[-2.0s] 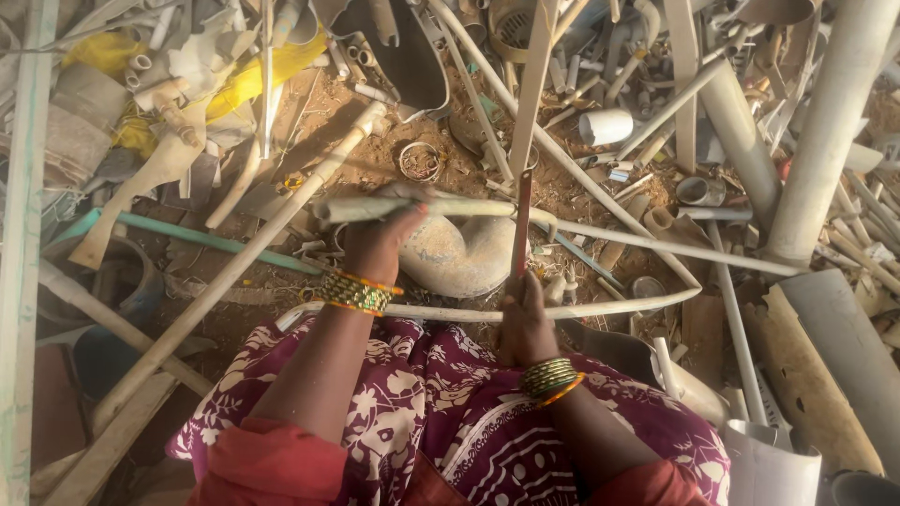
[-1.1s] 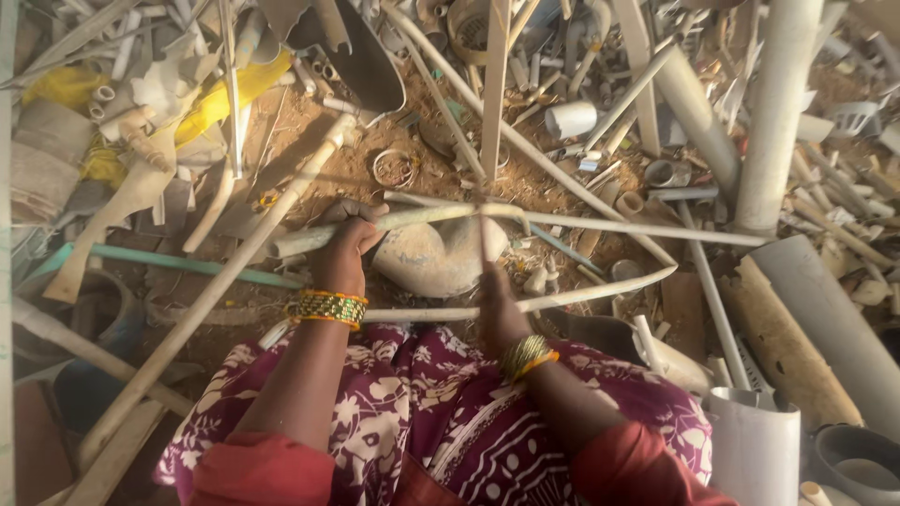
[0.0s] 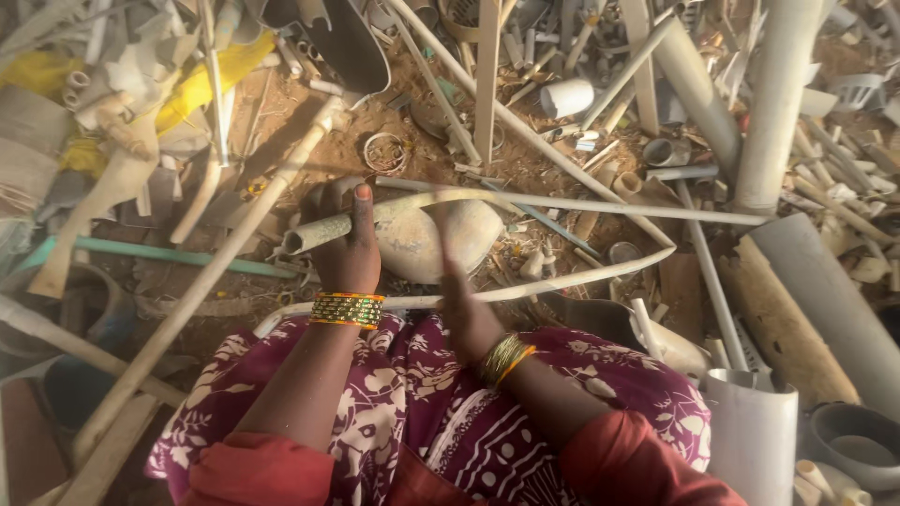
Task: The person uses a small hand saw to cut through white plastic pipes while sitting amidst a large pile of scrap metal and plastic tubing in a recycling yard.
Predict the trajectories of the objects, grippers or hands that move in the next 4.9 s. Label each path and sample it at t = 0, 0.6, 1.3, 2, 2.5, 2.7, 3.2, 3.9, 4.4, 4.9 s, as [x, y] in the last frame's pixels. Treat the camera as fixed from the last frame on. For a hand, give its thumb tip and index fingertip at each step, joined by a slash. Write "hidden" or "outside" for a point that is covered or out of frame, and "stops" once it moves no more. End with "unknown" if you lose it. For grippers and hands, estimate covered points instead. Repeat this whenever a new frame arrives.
red hand saw blade: [443, 242] [460, 242] [444, 249] [438, 244] [438, 198] [464, 250] [431, 251] [450, 252] [468, 241] [504, 220]
curved dirty white plastic pipe: [387, 209] [394, 208] [393, 200] [381, 190] [378, 192] [385, 230] [391, 231] [397, 227] [399, 234] [256, 174]
left hand: [366, 185]/[353, 178] [370, 188]/[348, 146] [368, 178]/[346, 140] [361, 175]/[367, 185] [372, 192]/[377, 193] [365, 180]/[372, 188] [363, 179]/[379, 196] [382, 191]/[371, 185] [442, 230]/[437, 230] [298, 158]/[324, 156]
right hand: [440, 300]/[444, 270] [434, 306]/[453, 270] [434, 313]/[439, 269] [433, 308]/[448, 266] [447, 294]/[464, 252] [444, 306]/[461, 267] [433, 314]/[449, 272] [437, 313]/[454, 262] [454, 310]/[476, 281] [475, 282]/[501, 244]

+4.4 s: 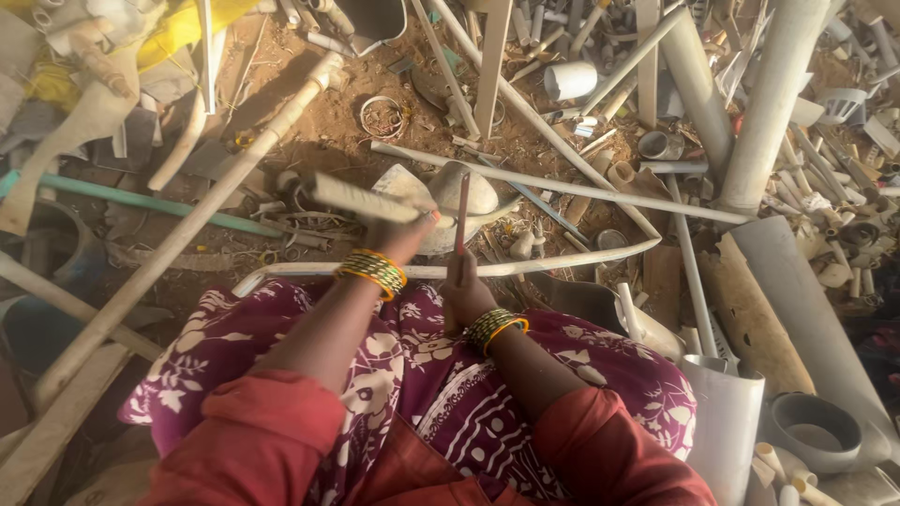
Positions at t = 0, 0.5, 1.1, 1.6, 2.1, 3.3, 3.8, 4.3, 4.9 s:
red hand saw blade: [461, 222] [499, 201] [490, 208] [437, 205] [393, 224] [430, 211] [400, 209] [455, 221] [432, 178]
curved dirty white plastic pipe: [394, 212] [257, 138] [346, 119] [282, 121] [313, 119] [306, 126] [265, 134] [279, 139] [314, 121]
left hand: [438, 209]/[433, 209] [302, 122]/[327, 123] [413, 158]/[412, 169] [363, 128]/[368, 156] [358, 126]/[365, 131] [373, 127]/[382, 142] [307, 125]/[327, 141] [348, 140]/[330, 141] [370, 136]/[373, 141]
right hand: [446, 290]/[469, 262] [469, 262]/[495, 224] [468, 270]/[491, 229] [440, 284]/[447, 248] [410, 289]/[415, 242] [430, 280]/[446, 241] [427, 291]/[431, 253] [438, 273]/[436, 245] [435, 274]/[451, 233]

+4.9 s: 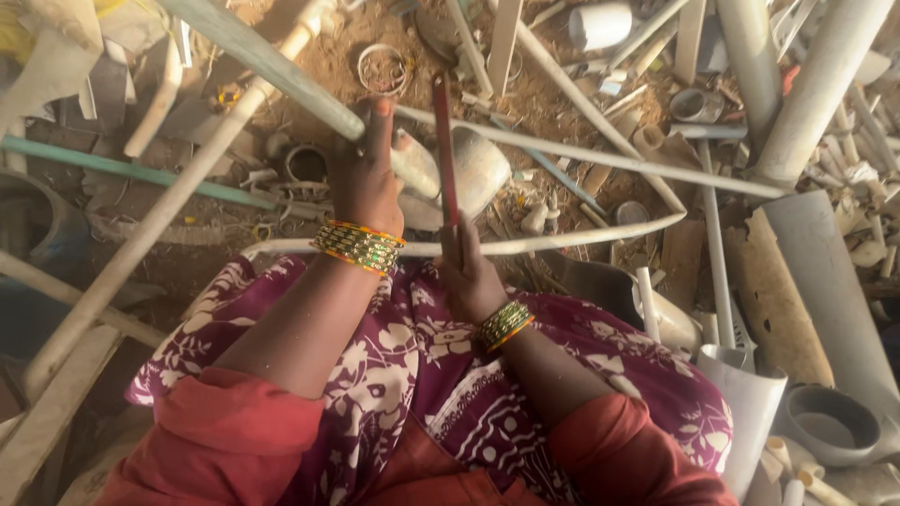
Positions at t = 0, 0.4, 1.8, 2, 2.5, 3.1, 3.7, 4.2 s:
red hand saw blade: [446, 157] [462, 169] [461, 192] [452, 192] [476, 220] [471, 202] [413, 168] [462, 203]
curved dirty white plastic pipe: [309, 96] [252, 152] [281, 176] [283, 186] [280, 179] [278, 134] [287, 111] [289, 112]
left hand: [378, 118]/[380, 119] [417, 127]/[409, 120] [399, 142]/[398, 137] [407, 149]/[411, 144] [404, 143]/[406, 140] [388, 145]/[395, 137] [400, 136]/[399, 127] [417, 127]/[394, 149]
right hand: [445, 267]/[464, 221] [447, 262]/[468, 216] [447, 259]/[467, 212] [444, 265]/[464, 225] [454, 268]/[473, 245] [442, 265]/[461, 224] [432, 272]/[446, 219] [437, 273]/[458, 232]

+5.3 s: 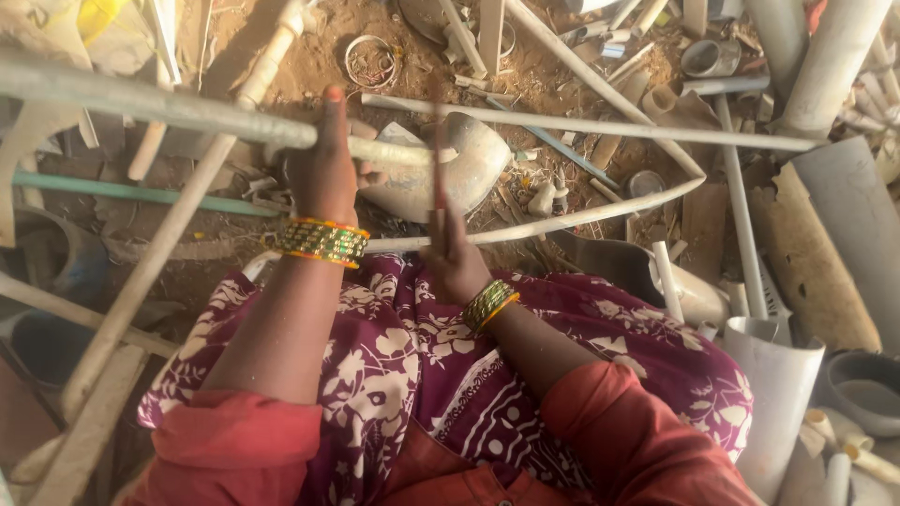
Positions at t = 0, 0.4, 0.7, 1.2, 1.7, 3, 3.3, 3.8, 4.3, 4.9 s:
red hand saw blade: [437, 162] [411, 137] [431, 156] [455, 180] [416, 147] [452, 168] [456, 168] [449, 194] [430, 158] [405, 149]
curved dirty white plastic pipe: [239, 122] [243, 110] [238, 116] [244, 121] [245, 113] [233, 127] [226, 121] [244, 116] [255, 115] [242, 174]
left hand: [333, 95]/[365, 136] [348, 103]/[365, 136] [356, 104]/[368, 131] [357, 101]/[362, 122] [360, 111]/[362, 135] [358, 110]/[362, 132] [369, 115]/[343, 131] [354, 101]/[355, 125] [373, 107]/[360, 138] [365, 117]/[371, 131]
right hand: [434, 253]/[454, 203] [423, 256]/[443, 202] [431, 257]/[452, 206] [435, 253]/[460, 213] [420, 260]/[442, 203] [439, 243]/[458, 198] [461, 233]/[463, 212] [447, 272]/[460, 242] [433, 263]/[456, 227] [427, 268]/[447, 224]

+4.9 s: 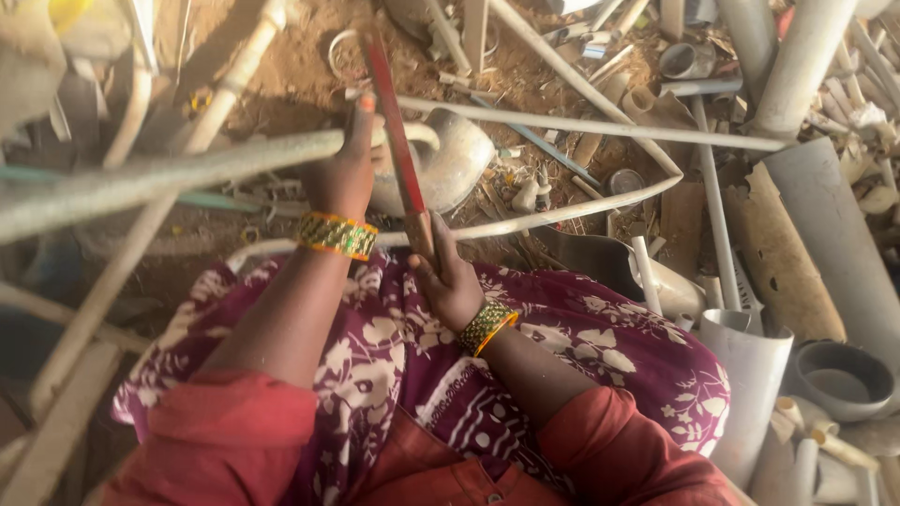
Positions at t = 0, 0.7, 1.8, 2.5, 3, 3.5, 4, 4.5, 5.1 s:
red hand saw blade: [399, 141] [440, 146] [464, 188] [442, 164] [427, 157] [430, 175] [446, 184] [450, 186] [437, 187]
curved dirty white plastic pipe: [239, 159] [256, 137] [275, 140] [279, 132] [279, 127] [277, 133] stops
left hand: [364, 106]/[368, 121] [355, 97]/[359, 114] [322, 92]/[321, 108] [321, 97]/[315, 109] [332, 108]/[310, 106] [333, 110]/[312, 112] [328, 113]/[312, 115] stops
right hand: [420, 259]/[440, 216] [437, 242]/[459, 204] [430, 249]/[457, 211] [434, 252]/[449, 218] [429, 252]/[448, 215] [429, 252]/[447, 218] [432, 254]/[435, 216] [430, 257]/[445, 223] [420, 243]/[435, 206]

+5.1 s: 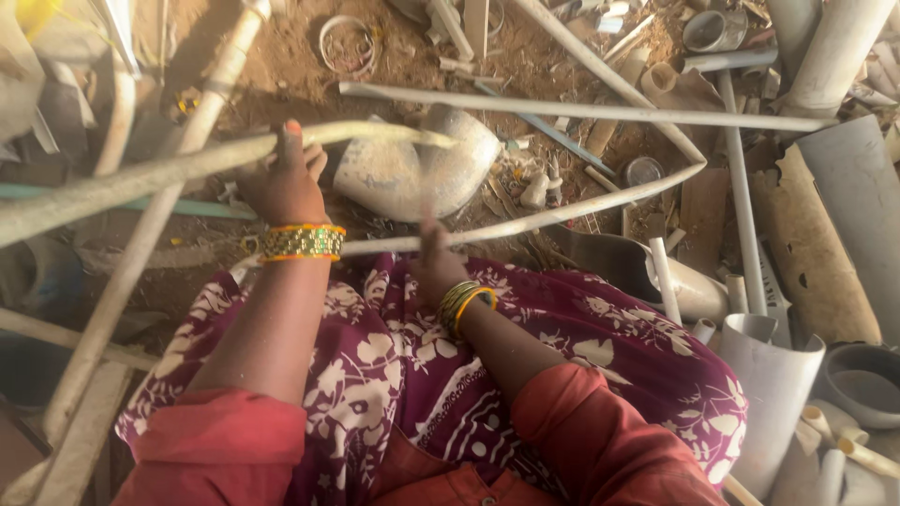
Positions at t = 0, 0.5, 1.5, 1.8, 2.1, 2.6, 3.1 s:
red hand saw blade: [427, 190] [408, 182] [398, 195] [418, 188] [431, 185] [402, 160] [412, 203]
curved dirty white plastic pipe: [239, 152] [239, 154] [236, 159] [234, 153] [230, 140] [237, 125] [239, 148]
left hand: [291, 124]/[278, 131] [300, 126]/[283, 122] [314, 127]/[303, 142] [315, 125]/[281, 129] [327, 131]/[305, 137] [338, 125]/[319, 154] [338, 129]/[329, 137]
right hand: [412, 251]/[426, 210] [408, 255]/[424, 214] [405, 253]/[416, 205] [414, 252]/[424, 207] [408, 259]/[432, 217] [396, 256]/[420, 204] [397, 267]/[401, 222]

